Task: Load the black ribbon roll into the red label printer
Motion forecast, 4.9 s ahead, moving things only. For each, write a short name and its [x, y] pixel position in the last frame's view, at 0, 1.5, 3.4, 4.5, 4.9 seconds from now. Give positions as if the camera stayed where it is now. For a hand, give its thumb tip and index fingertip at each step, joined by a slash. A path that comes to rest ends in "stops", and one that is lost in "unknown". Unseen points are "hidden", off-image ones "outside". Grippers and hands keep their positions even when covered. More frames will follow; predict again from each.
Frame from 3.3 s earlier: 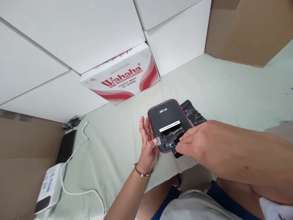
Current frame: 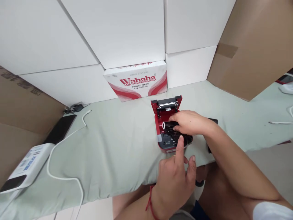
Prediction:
black ribbon roll: [170, 126] [178, 139] [175, 132] [173, 127] [203, 117]
left hand: [191, 158]/[185, 135] [190, 163]/[185, 145] [157, 153]/[163, 140] [170, 148]/[164, 138] [169, 147]/[164, 138]
right hand: [177, 127]/[171, 126] [189, 134]/[183, 137] [183, 117]/[179, 118] [176, 125]/[171, 126] [203, 121]/[198, 116]

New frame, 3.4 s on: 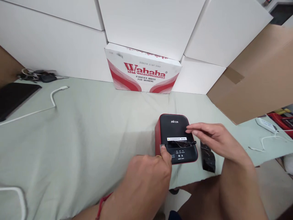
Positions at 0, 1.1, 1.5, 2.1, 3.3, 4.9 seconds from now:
black ribbon roll: [207, 154] [207, 154] [207, 154] [206, 136] [172, 136] [180, 152]
black ribbon roll: [181, 144] [173, 135] [210, 134] [197, 145] stops
left hand: [154, 164]/[162, 150] [171, 162]/[165, 148] [170, 161]/[166, 148] [169, 160]/[163, 148] [185, 169]/[186, 165] [150, 159]/[163, 146]
right hand: [195, 131]/[187, 130] [178, 135]/[171, 134] [212, 139]/[203, 132] [205, 138]/[200, 133] [181, 128]/[170, 125] [202, 174]/[177, 159]

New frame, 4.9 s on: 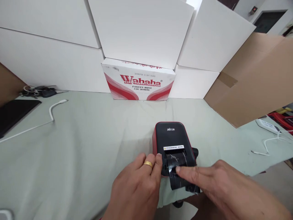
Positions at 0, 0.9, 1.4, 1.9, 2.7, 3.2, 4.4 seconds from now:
red and black label printer: [173, 147] [173, 146] [168, 143] [167, 144] [172, 145] stops
black ribbon roll: [177, 162] [176, 160] [171, 144] [181, 137] [199, 139] stops
black ribbon roll: [195, 153] [195, 153] [195, 153] [195, 153] [195, 153] [223, 180] [169, 143]
left hand: [145, 171]/[160, 156] [151, 173]/[160, 173] [164, 167]/[162, 161] [163, 171]/[162, 159] [164, 170]/[161, 159] [163, 170]/[162, 159] [182, 181]/[186, 184]
right hand: [201, 185]/[174, 170] [212, 201]/[175, 184] [175, 141]/[168, 139] [188, 141]/[177, 134] [196, 148]/[188, 141] [232, 178]/[210, 164] [181, 128]/[178, 111]

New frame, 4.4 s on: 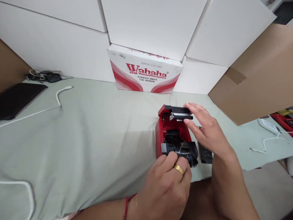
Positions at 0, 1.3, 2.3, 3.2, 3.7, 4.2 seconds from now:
red and black label printer: [175, 136] [174, 135] [175, 136] [175, 136] [175, 132] [172, 131]
black ribbon roll: [173, 134] [184, 151] [183, 153] [183, 152] [174, 135] [173, 133]
left hand: [185, 168]/[187, 171] [156, 159]/[166, 150] [162, 155]/[165, 154] [161, 154]/[164, 152] [161, 153]/[163, 157] [163, 159]/[167, 147]
right hand: [186, 120]/[185, 104] [194, 150]/[181, 153] [194, 159]/[182, 163] [194, 157]/[182, 161] [186, 140]/[177, 142] [178, 135]/[170, 132]

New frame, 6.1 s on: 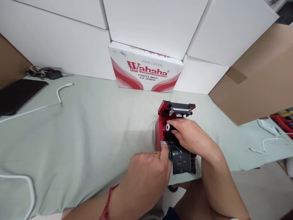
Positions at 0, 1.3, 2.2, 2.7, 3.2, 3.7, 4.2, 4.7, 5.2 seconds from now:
black ribbon roll: [173, 128] [180, 151] [180, 151] [175, 132] [209, 130] [203, 159] stops
black ribbon roll: [193, 165] [193, 165] [193, 165] [193, 165] [193, 165] [196, 137] [196, 136] [173, 129] [172, 133]
left hand: [162, 156]/[166, 145] [172, 156]/[166, 146] [165, 149]/[164, 159] [170, 151]/[167, 157] [168, 149]/[166, 148] [170, 150]/[167, 147] [170, 151]/[167, 146] [169, 153]/[167, 146] [164, 154]/[167, 145]
right hand: [175, 130]/[168, 130] [190, 137]/[189, 146] [185, 140]/[176, 144] [176, 132]/[171, 131] [209, 131]/[204, 124] [195, 139]/[188, 134] [203, 140]/[190, 133] [180, 131]/[174, 129] [186, 112]/[179, 106]

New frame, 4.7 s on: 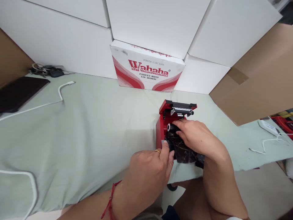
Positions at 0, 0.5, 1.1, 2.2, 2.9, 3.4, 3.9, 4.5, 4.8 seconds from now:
black ribbon roll: [200, 161] [200, 161] [200, 161] [200, 161] [200, 161] [200, 161] [201, 135] [213, 150] [185, 133]
black ribbon roll: [174, 128] [173, 132] [173, 132] [173, 132] [174, 130] [195, 132] [191, 134] [191, 134] hidden
left hand: [169, 151]/[167, 145] [165, 152]/[167, 144] [166, 152]/[167, 145] [165, 149]/[165, 156] [170, 152]/[167, 145] stops
right hand: [180, 130]/[175, 129] [187, 111]/[180, 105] [186, 138]/[178, 138] [182, 130]/[173, 129] [177, 132]/[170, 129] [194, 133]/[188, 130] [202, 137]/[197, 131] [214, 151]/[207, 149] [191, 138]/[182, 133]

